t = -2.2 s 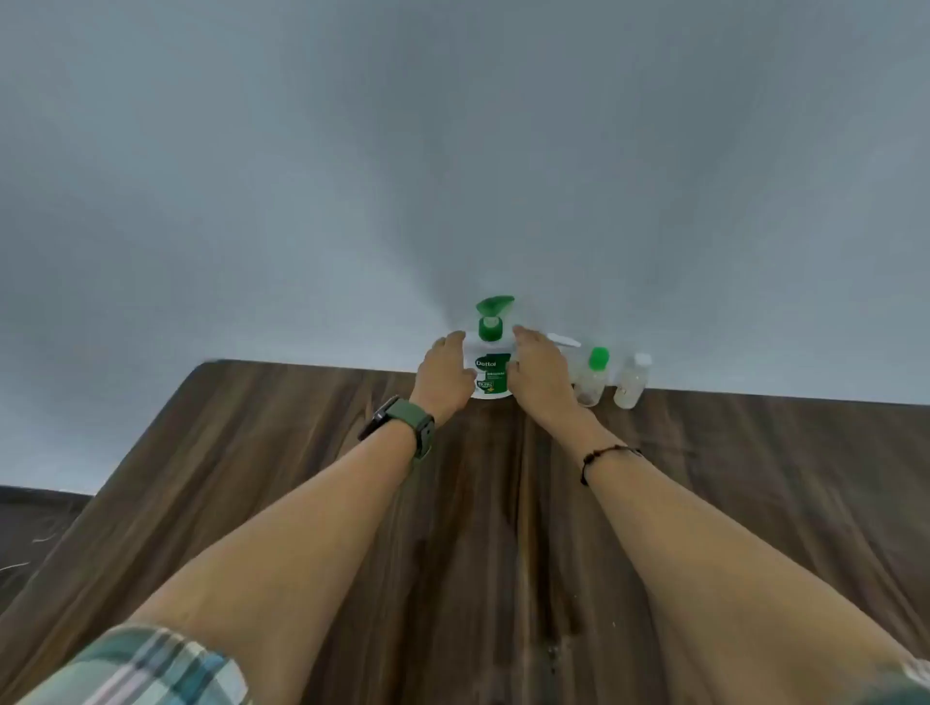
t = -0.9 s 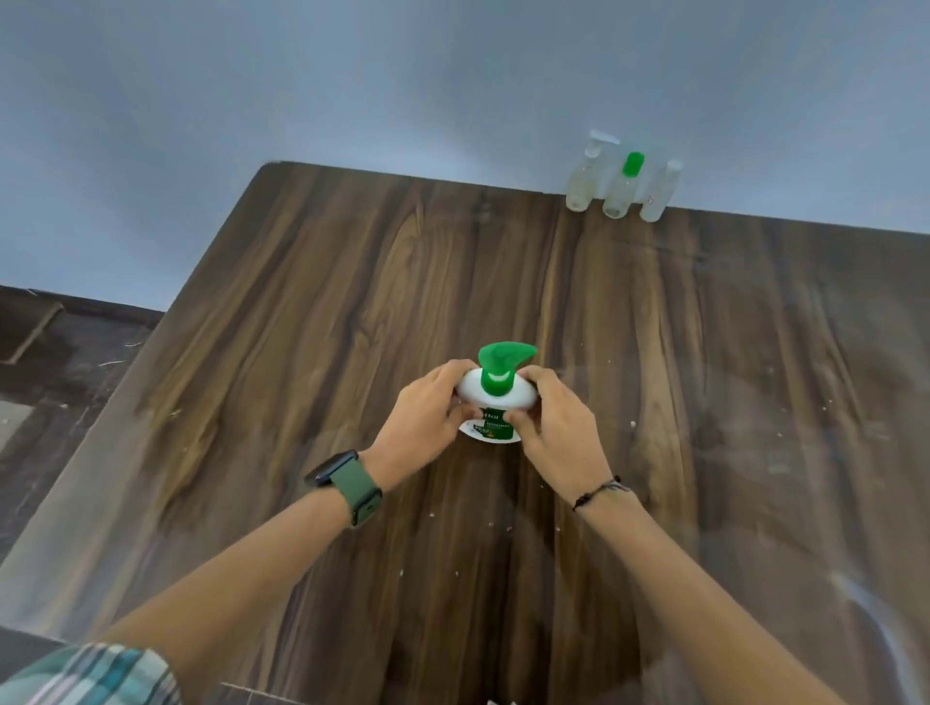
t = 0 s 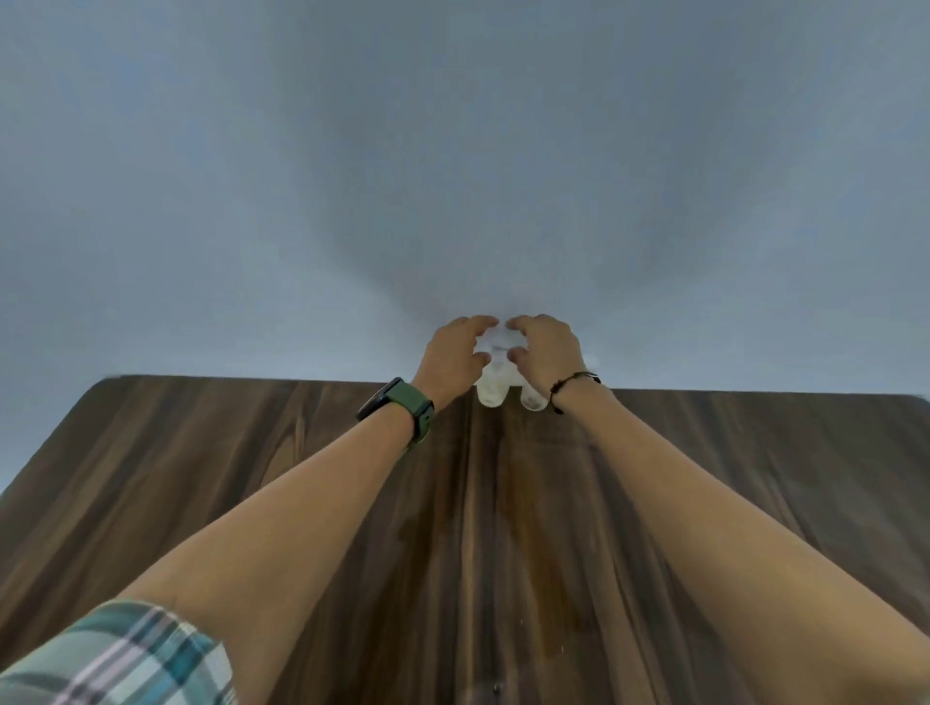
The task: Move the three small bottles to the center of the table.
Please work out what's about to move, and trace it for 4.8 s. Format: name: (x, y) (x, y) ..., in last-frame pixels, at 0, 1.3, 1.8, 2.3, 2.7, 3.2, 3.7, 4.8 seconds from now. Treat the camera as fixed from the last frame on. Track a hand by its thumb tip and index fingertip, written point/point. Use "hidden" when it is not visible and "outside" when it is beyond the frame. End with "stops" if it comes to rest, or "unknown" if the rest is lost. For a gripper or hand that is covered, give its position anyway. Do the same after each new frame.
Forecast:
small clear rounded pump bottle: (493, 384) outside outside outside outside outside outside outside
white pump head with tube: (498, 350) outside outside outside outside outside outside outside
small clear bottle with green cap: (533, 395) (533, 395) (533, 395) (533, 395) (533, 395) (533, 395) (533, 395) (563, 412)
small clear bottle with white cap: (581, 385) (581, 385) (581, 385) (581, 385) (581, 385) (581, 385) (581, 385) (586, 405)
left hand: (482, 353)/(490, 321) outside outside outside outside outside outside (560, 381)/(565, 375)
right hand: (512, 345)/(509, 320) outside outside outside outside outside outside (603, 382)/(592, 368)

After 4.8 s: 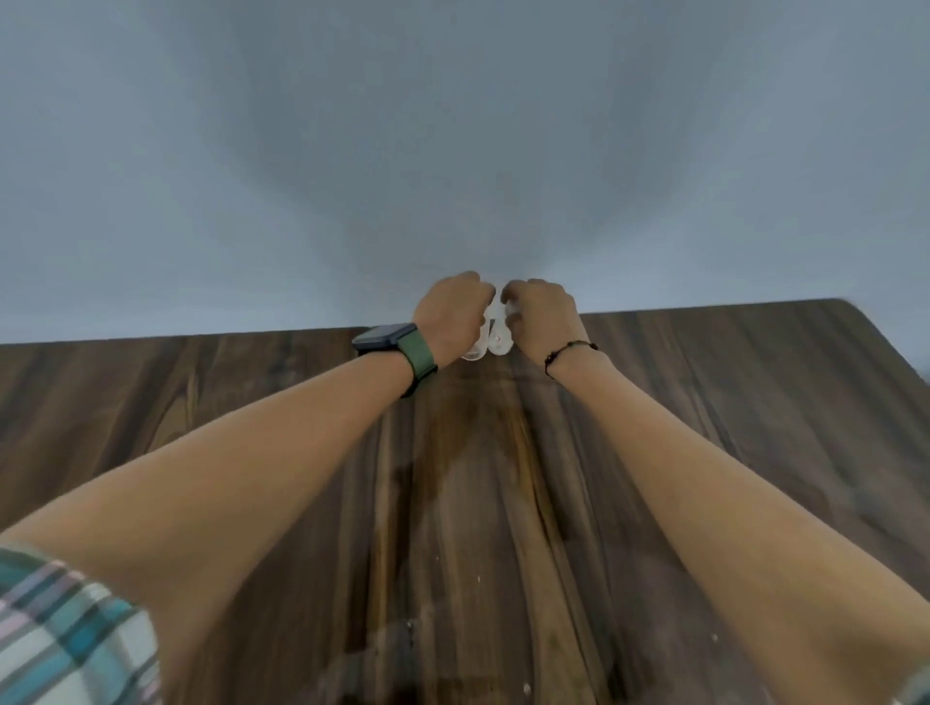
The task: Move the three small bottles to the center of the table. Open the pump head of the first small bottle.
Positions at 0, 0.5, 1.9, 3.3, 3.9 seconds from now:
small clear bottle with green cap: (475, 342) outside outside outside outside
small clear bottle with white cap: (501, 333) outside outside hidden outside
left hand: (470, 309)/(477, 302) (653, 666)/(648, 649) outside outside outside
right hand: (517, 305)/(508, 292) (706, 690)/(684, 655) outside outside outside

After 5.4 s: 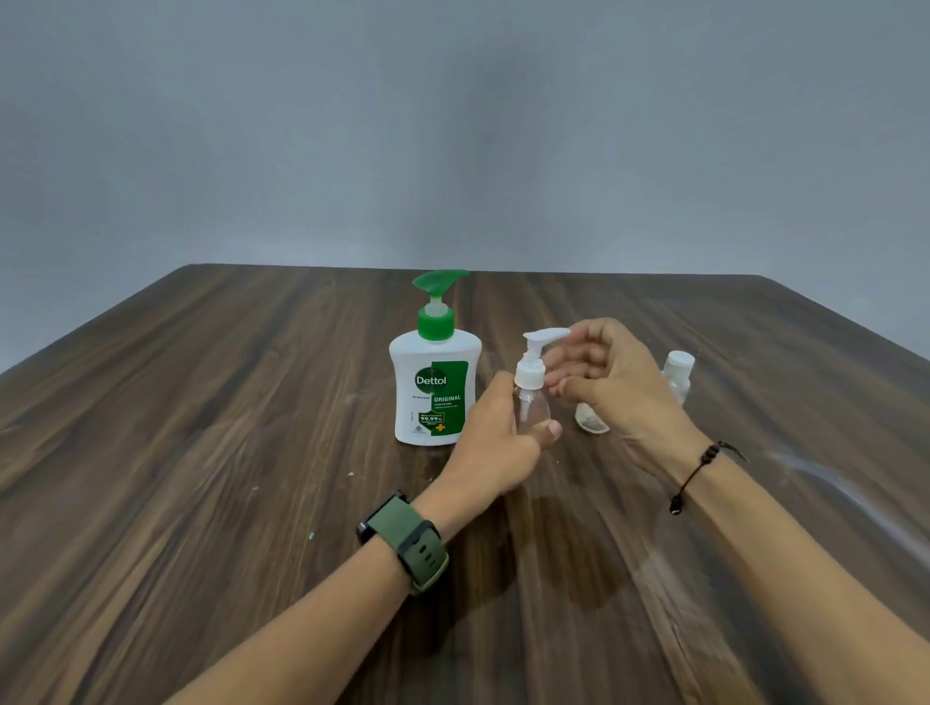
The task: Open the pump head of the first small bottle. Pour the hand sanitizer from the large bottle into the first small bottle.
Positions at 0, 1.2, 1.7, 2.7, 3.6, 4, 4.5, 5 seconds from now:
large white Dettol bottle with green pump: (434, 381) (434, 381) (434, 381) (453, 408) stops
small clear rounded pump bottle: (530, 413) (487, 425) (439, 416) (400, 366) (412, 335) (413, 350) (408, 359) (388, 362)
white pump head with tube: (533, 359) (509, 364) (470, 407) stops
left hand: (559, 417)/(535, 392) (516, 439)/(495, 421) (472, 430)/(443, 417) (437, 377)/(418, 355) (445, 339)/(429, 305) (446, 352)/(433, 319) (432, 360)/(418, 319) (408, 359)/(404, 325)
right hand: (553, 385)/(557, 343) (506, 345)/(517, 364) (487, 248)/(493, 243) (452, 299)/(440, 286) (451, 300)/(423, 289) (443, 298)/(427, 313) (433, 304)/(439, 311) (424, 303)/(442, 307)

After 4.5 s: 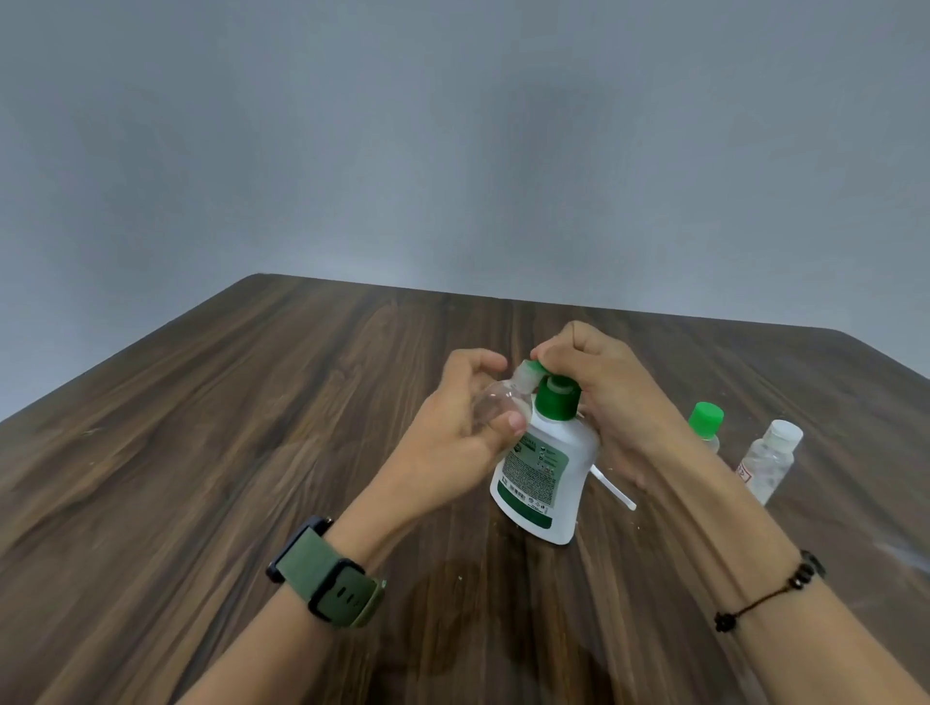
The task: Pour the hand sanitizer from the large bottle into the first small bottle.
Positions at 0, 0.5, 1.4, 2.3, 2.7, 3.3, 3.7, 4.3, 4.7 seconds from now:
small clear rounded pump bottle: (498, 406) (481, 409) (460, 390) (469, 395) (476, 386) stops
left hand: (527, 411)/(518, 367) (509, 412)/(505, 373) (505, 394)/(499, 350) (501, 389)/(506, 352) (498, 379)/(508, 346) (490, 374)/(507, 346) stops

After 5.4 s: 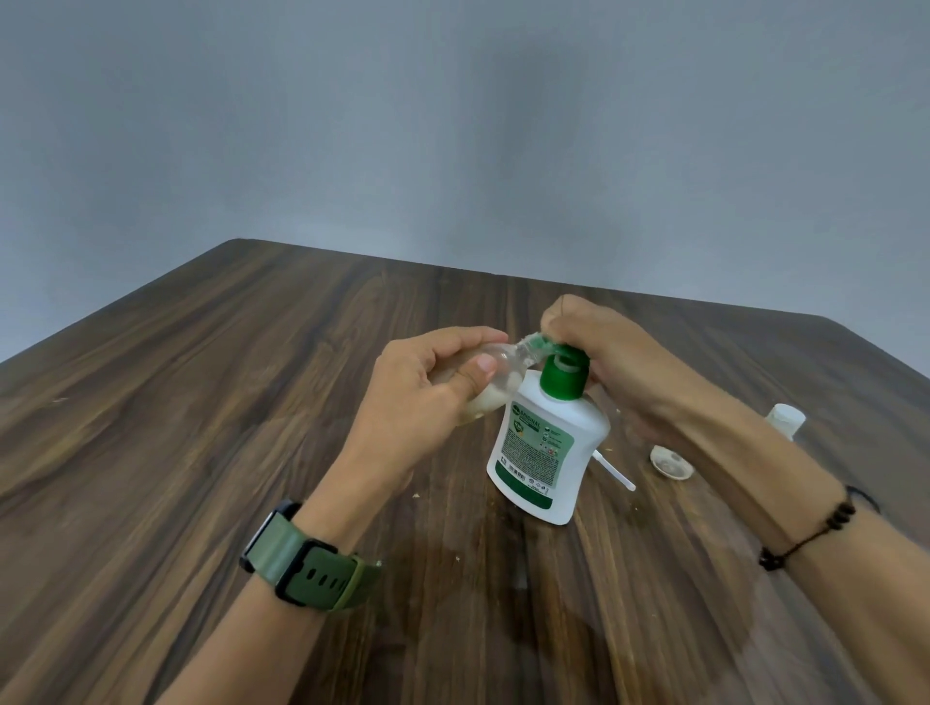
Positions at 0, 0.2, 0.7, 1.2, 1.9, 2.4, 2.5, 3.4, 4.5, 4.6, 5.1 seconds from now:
left hand: (499, 352)/(519, 326) (499, 349)/(517, 326) (497, 349)/(516, 326) (491, 349)/(515, 325) (486, 356)/(507, 329) (491, 358)/(513, 330) (491, 358)/(511, 331) (491, 362)/(512, 334) (501, 360)/(513, 335) (503, 361)/(512, 334) (505, 372)/(512, 348)
right hand: (540, 323)/(546, 331) (539, 318)/(548, 331) (541, 321)/(549, 329) (538, 318)/(549, 328) (531, 325)/(544, 336) (536, 323)/(550, 335) (536, 324)/(550, 337) (538, 326)/(550, 338) (537, 321)/(552, 334) (534, 318)/(552, 330) (546, 303)/(552, 323)

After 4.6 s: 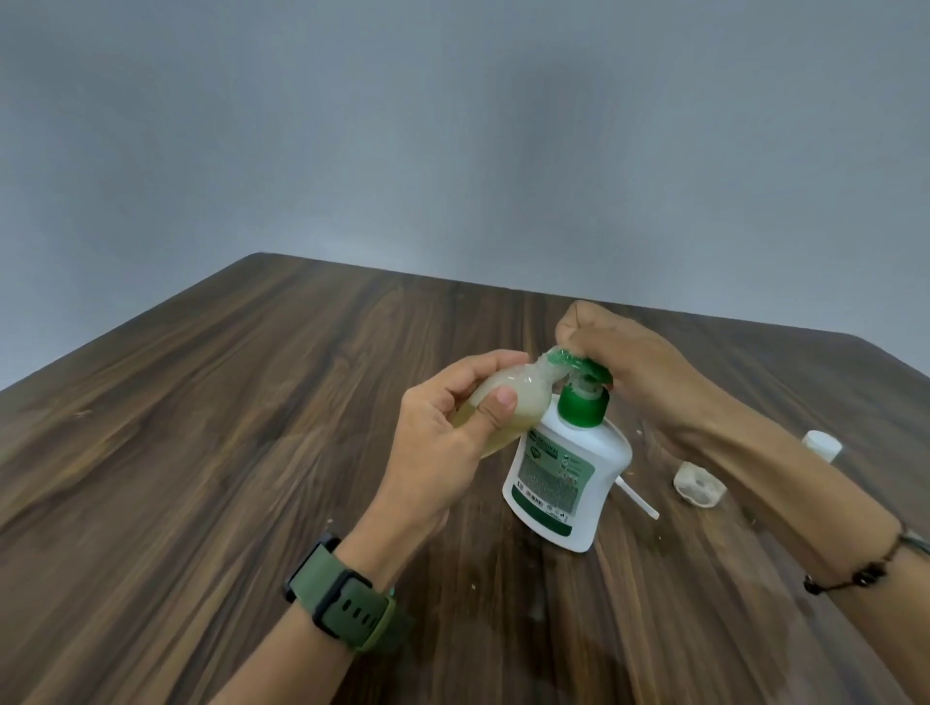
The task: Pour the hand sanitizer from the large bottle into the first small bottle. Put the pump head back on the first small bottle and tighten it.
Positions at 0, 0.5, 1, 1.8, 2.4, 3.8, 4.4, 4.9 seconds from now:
small clear rounded pump bottle: (506, 404) (512, 416) (526, 479) (734, 587) (763, 570) (751, 504) (630, 404) (616, 423)
white pump head with tube: (634, 496) (634, 496) (724, 476) outside (877, 481) (817, 413) (659, 342) (638, 368)
left hand: (524, 384)/(533, 356) (526, 396)/(533, 370) (537, 451)/(529, 417) (735, 557)/(737, 514) (781, 540)/(766, 487) (780, 484)/(776, 448) (742, 561)/(722, 484) (736, 541)/(735, 470)
right hand: (556, 339)/(574, 353) (568, 324)/(574, 345) (574, 443)/(582, 446) outside (927, 450)/(848, 482) (757, 423)/(747, 410) (642, 353)/(641, 348) (624, 384)/(625, 370)

